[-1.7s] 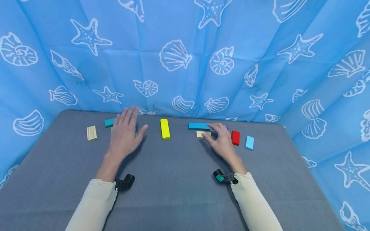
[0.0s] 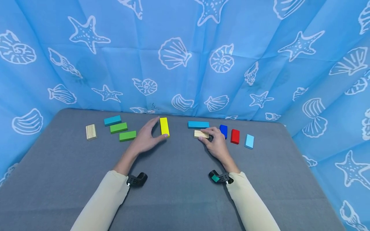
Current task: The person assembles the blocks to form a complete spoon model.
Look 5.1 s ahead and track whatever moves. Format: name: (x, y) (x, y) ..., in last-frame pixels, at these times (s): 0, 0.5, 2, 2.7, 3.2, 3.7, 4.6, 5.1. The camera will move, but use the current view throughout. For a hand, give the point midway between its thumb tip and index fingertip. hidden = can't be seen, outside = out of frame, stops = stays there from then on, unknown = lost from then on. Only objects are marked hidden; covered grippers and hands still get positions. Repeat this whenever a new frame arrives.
long yellow block: (164, 127) (165, 128) (179, 155) stops
plain wooden block: (201, 133) (201, 134) (202, 134) (201, 134) (192, 137) (181, 138) stops
left hand: (166, 126) (169, 129) (184, 155) unknown
right hand: (203, 134) (203, 134) (203, 134) (204, 134) (195, 137) (184, 137) stops

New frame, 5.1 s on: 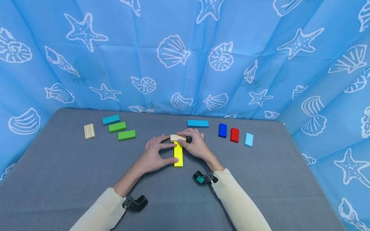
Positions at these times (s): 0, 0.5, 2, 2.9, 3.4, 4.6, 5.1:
light blue block: (249, 139) (249, 139) (249, 139) (249, 139) (249, 140) (205, 150) (184, 169)
right hand: (181, 137) (181, 138) (208, 129) (252, 138) (252, 140) (207, 150) (185, 169)

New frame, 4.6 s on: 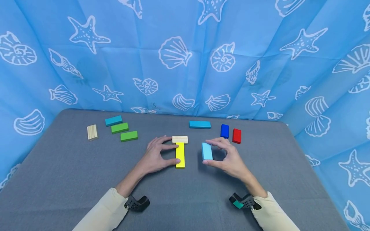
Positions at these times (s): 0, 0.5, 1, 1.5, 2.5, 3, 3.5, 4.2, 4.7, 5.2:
light blue block: (207, 151) (186, 170) (181, 176) stops
right hand: (209, 151) (187, 170) (182, 176) (181, 177) (184, 174) (206, 151) (239, 135) (241, 135) (241, 137) (234, 138)

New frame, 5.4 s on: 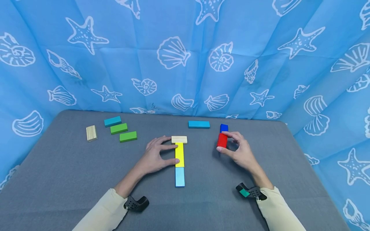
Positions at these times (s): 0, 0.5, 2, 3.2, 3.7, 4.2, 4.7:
red block: (222, 141) (195, 163) (183, 194) (180, 198) stops
right hand: (224, 141) (195, 162) (182, 194) (180, 200) (180, 200) (183, 192) (202, 146)

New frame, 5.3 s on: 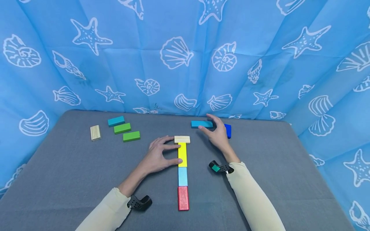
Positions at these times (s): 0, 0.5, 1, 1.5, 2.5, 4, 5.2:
long teal block: (202, 124) (202, 124) (201, 125) (185, 130) (182, 132) stops
right hand: (207, 121) (208, 123) (207, 125) (193, 129) (189, 131) (189, 130) (231, 122)

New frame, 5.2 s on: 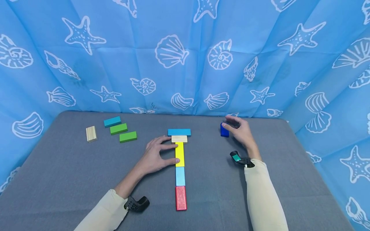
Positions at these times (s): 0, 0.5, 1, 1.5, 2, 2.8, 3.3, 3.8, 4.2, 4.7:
dark blue block: (224, 130) (225, 130) (221, 128) (202, 126) (191, 122) stops
right hand: (228, 121) (227, 129) (223, 127) (205, 126) (194, 121) (194, 121) (193, 125) stops

